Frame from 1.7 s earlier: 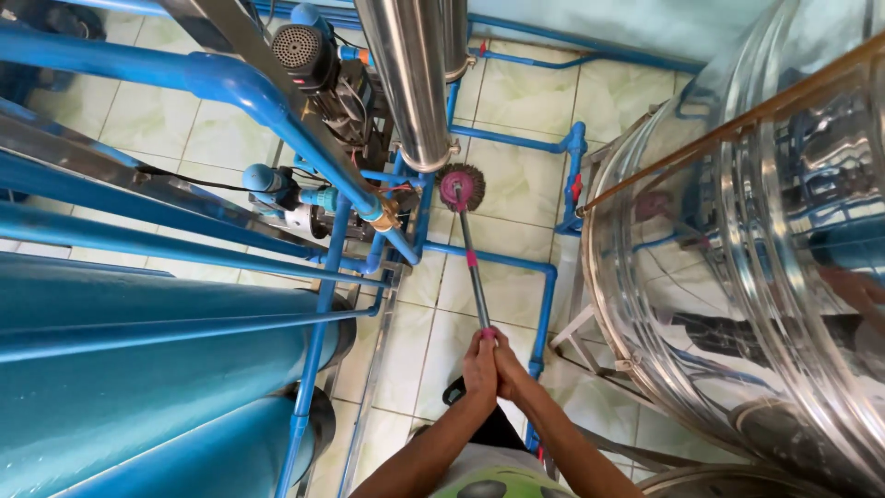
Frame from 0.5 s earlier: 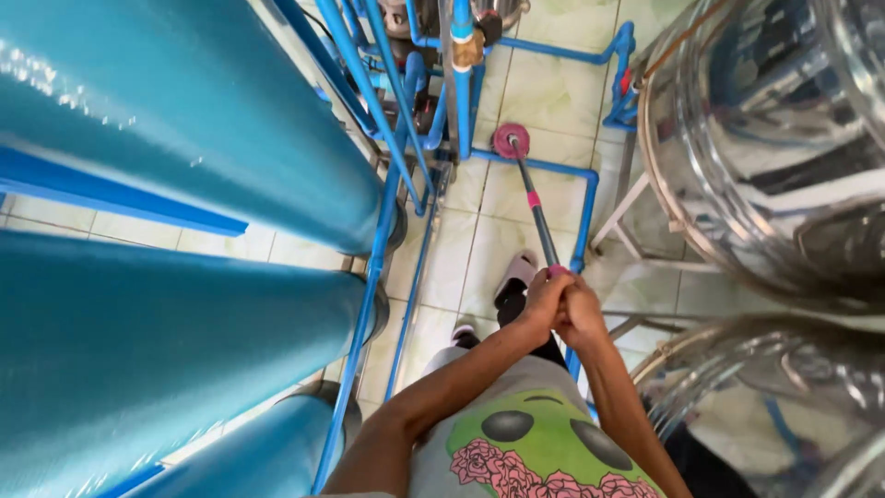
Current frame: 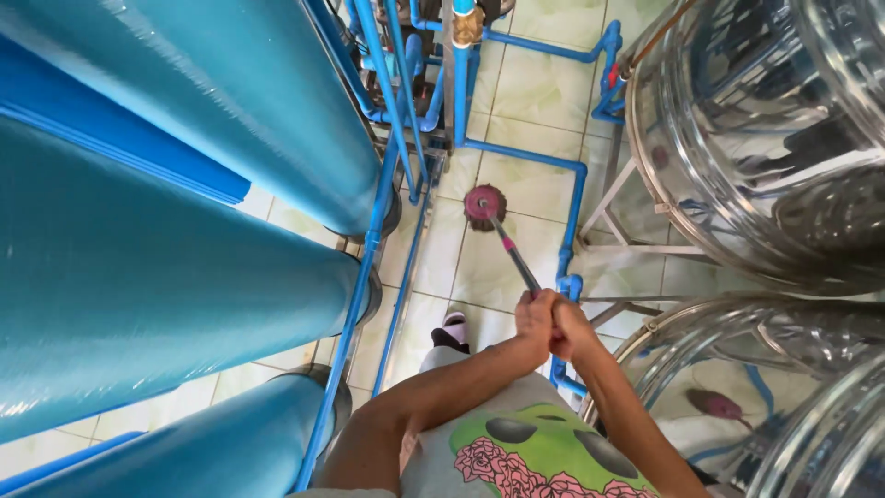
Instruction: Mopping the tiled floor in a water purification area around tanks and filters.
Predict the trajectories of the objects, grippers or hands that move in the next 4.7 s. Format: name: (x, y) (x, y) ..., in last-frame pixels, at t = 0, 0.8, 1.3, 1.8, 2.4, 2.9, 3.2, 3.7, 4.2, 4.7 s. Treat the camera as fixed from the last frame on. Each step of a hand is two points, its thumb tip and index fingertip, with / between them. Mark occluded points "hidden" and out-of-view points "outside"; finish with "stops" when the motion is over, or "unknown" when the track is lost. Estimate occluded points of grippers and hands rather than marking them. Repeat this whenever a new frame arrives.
pink spin mop with grey handle: (507, 243) (482, 271) (493, 279) (505, 276) (529, 388) (532, 471) (534, 378) (469, 394) (475, 309) (461, 445)
left hand: (547, 290)/(547, 294) (502, 345)/(497, 341) (533, 357)/(513, 340) (526, 348)/(513, 331) (545, 491)/(523, 452) outside (530, 443)/(532, 438) (478, 495)/(475, 478) (485, 369)/(491, 373) outside
right hand: (543, 294)/(548, 304) (501, 339)/(499, 334) (529, 354)/(523, 356) (516, 342)/(509, 343) (534, 472)/(528, 469) outside (528, 446)/(527, 447) (483, 488)/(479, 469) (488, 370)/(490, 360) outside

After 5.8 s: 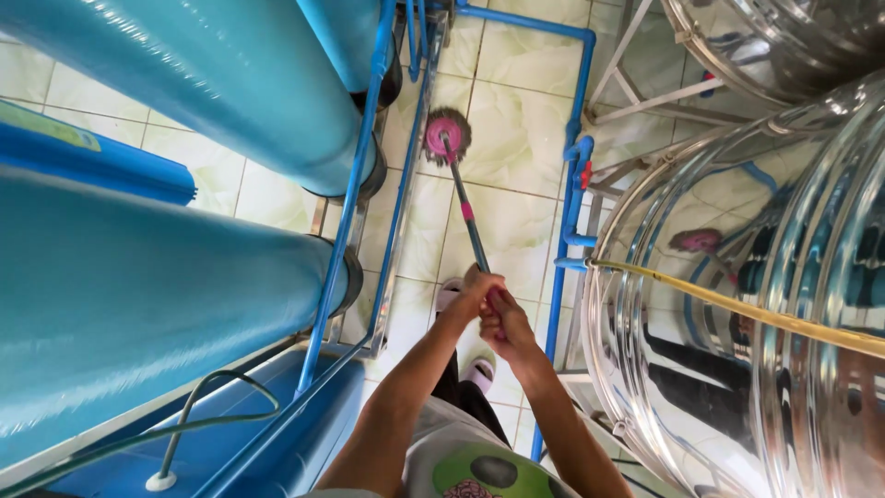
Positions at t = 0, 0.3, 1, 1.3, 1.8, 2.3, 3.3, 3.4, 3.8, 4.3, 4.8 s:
pink spin mop with grey handle: (466, 210) (471, 257) (438, 247) (424, 235) (399, 227) (394, 191) (396, 143) (396, 139) (400, 146) (397, 160) (401, 193)
left hand: (501, 281)/(490, 272) (513, 314)/(505, 311) (492, 325)/(487, 310) (463, 296)/(465, 294) (445, 273)/(442, 270) (417, 263)/(421, 260) (416, 209)/(417, 215) (416, 206)/(419, 210) (423, 213)/(421, 213) (416, 233)/(414, 231) (424, 267)/(422, 261)
right hand: (495, 297)/(494, 293) (509, 340)/(511, 335) (490, 383)/(496, 354) (453, 340)/(464, 310) (440, 307)/(446, 291) (420, 272)/(419, 264) (418, 219)/(411, 212) (416, 212)/(409, 210) (425, 221)/(420, 212) (419, 239)/(415, 230) (430, 282)/(429, 266)

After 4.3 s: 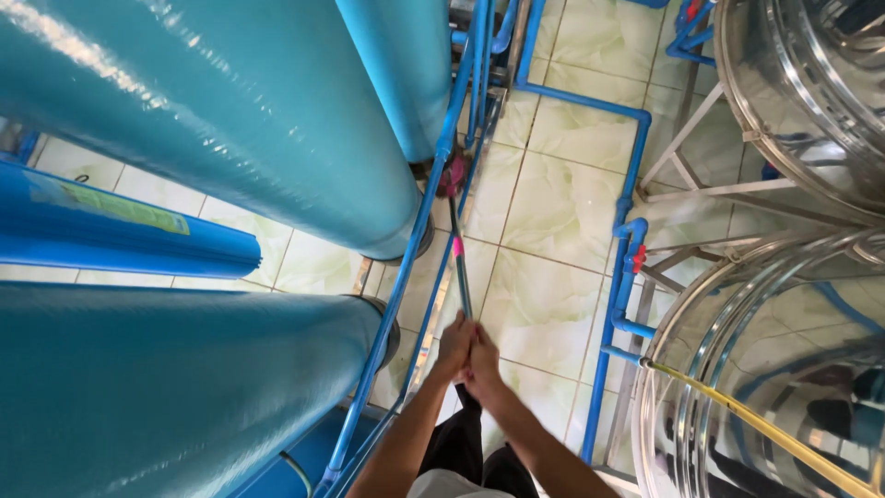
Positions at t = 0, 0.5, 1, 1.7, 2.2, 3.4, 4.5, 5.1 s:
pink spin mop with grey handle: (458, 246) (458, 279) (457, 288) (451, 301) (459, 243) (458, 229) (438, 373) (442, 391)
left hand: (470, 322)/(467, 316) (476, 360)/(473, 350) (470, 368)/(468, 360) (466, 380)/(464, 370) (476, 299)/(474, 300) (476, 287)/(474, 291) (469, 435)/(471, 432) (483, 454)/(487, 443)
right hand: (474, 330)/(470, 318) (482, 377)/(481, 356) (478, 381)/(475, 360) (471, 398)/(468, 375) (475, 314)/(477, 299) (476, 304)/(475, 284) (473, 452)/(464, 431) (489, 465)/(480, 449)

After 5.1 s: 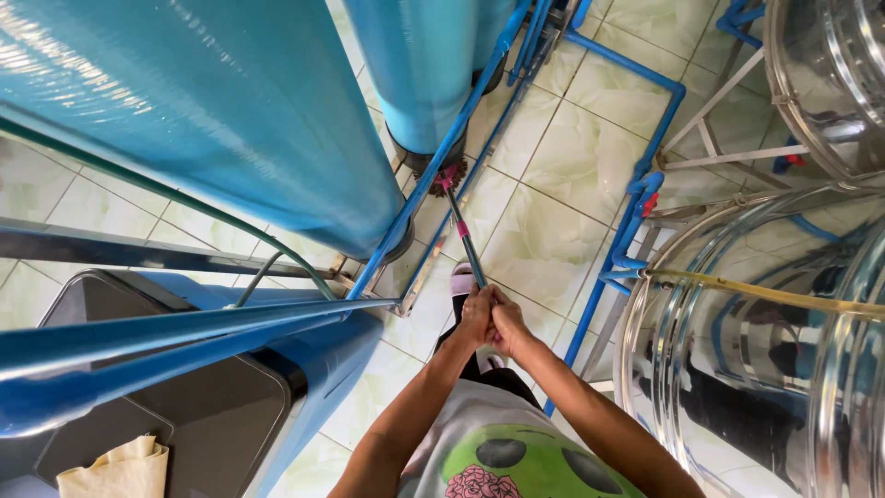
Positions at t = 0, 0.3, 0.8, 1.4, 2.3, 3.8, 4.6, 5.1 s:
pink spin mop with grey handle: (462, 228) (462, 258) (465, 262) (456, 284) (437, 322) (421, 328) (435, 295) (386, 400)
left hand: (488, 286)/(491, 285) (489, 305)/(495, 303) (494, 306)/(499, 311) (475, 313)/(479, 320) (459, 370)/(467, 377) (457, 373)/(455, 382) (461, 354)/(443, 327) (442, 434)/(447, 439)
right hand: (491, 296)/(484, 284) (493, 325)/(484, 314) (495, 327)/(490, 323) (480, 347)/(474, 345) (463, 392)/(454, 386) (463, 386)/(456, 381) (454, 373)/(453, 371) (431, 457)/(438, 454)

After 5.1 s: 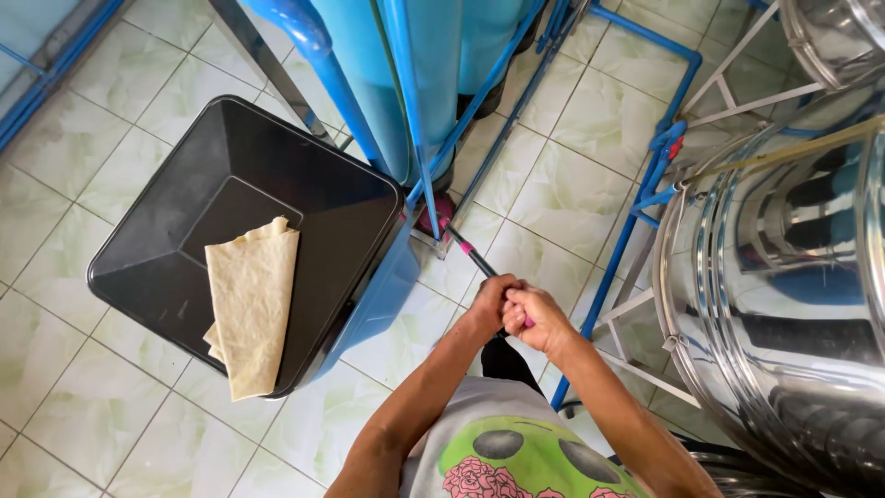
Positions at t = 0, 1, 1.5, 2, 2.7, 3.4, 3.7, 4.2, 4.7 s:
pink spin mop with grey handle: (466, 248) (504, 241) (508, 214) (534, 190) (537, 248) (566, 167) (585, 119) (615, 20) (644, 3)
left hand: (515, 282)/(519, 286) (570, 288)/(564, 289) (567, 261)/(560, 266) (592, 273)/(567, 261) (577, 313)/(566, 309) (601, 216)/(590, 227) (619, 167)/(611, 178) (620, 78)/(610, 81) (665, 52)/(646, 58)
right hand: (509, 292)/(516, 289) (568, 305)/(569, 307) (569, 274)/(569, 279) (601, 290)/(602, 288) (561, 328)/(567, 321) (585, 237)/(591, 242) (604, 187)/(609, 191) (611, 86)/(609, 78) (652, 74)/(653, 75)

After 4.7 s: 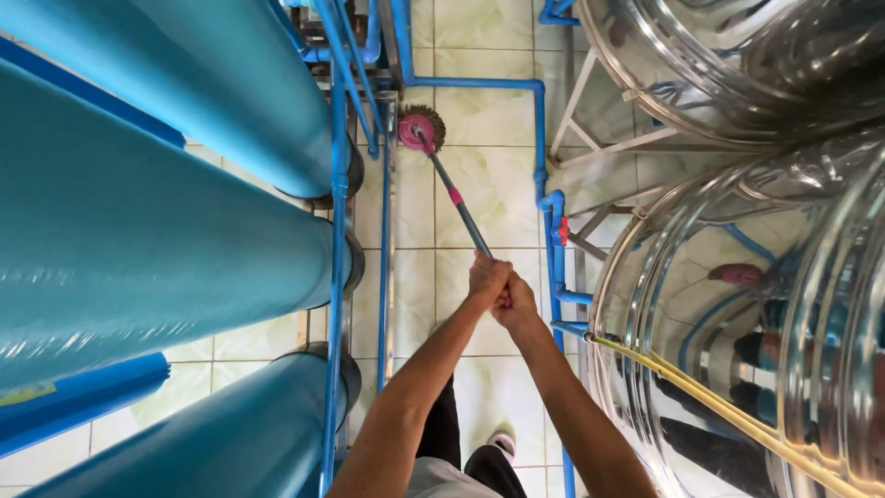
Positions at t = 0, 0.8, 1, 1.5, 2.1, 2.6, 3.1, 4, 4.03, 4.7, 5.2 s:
pink spin mop with grey handle: (455, 196) (530, 189) (530, 225) (521, 373) (493, 472) outside outside outside outside outside outside
left hand: (506, 261)/(489, 261) (557, 263)/(539, 255) (549, 304)/(527, 290) (548, 458)/(536, 443) outside outside outside outside outside outside outside
right hand: (504, 268)/(506, 276) (549, 262)/(548, 271) (542, 303)/(540, 312) (537, 454)/(533, 450) outside outside outside outside outside outside outside

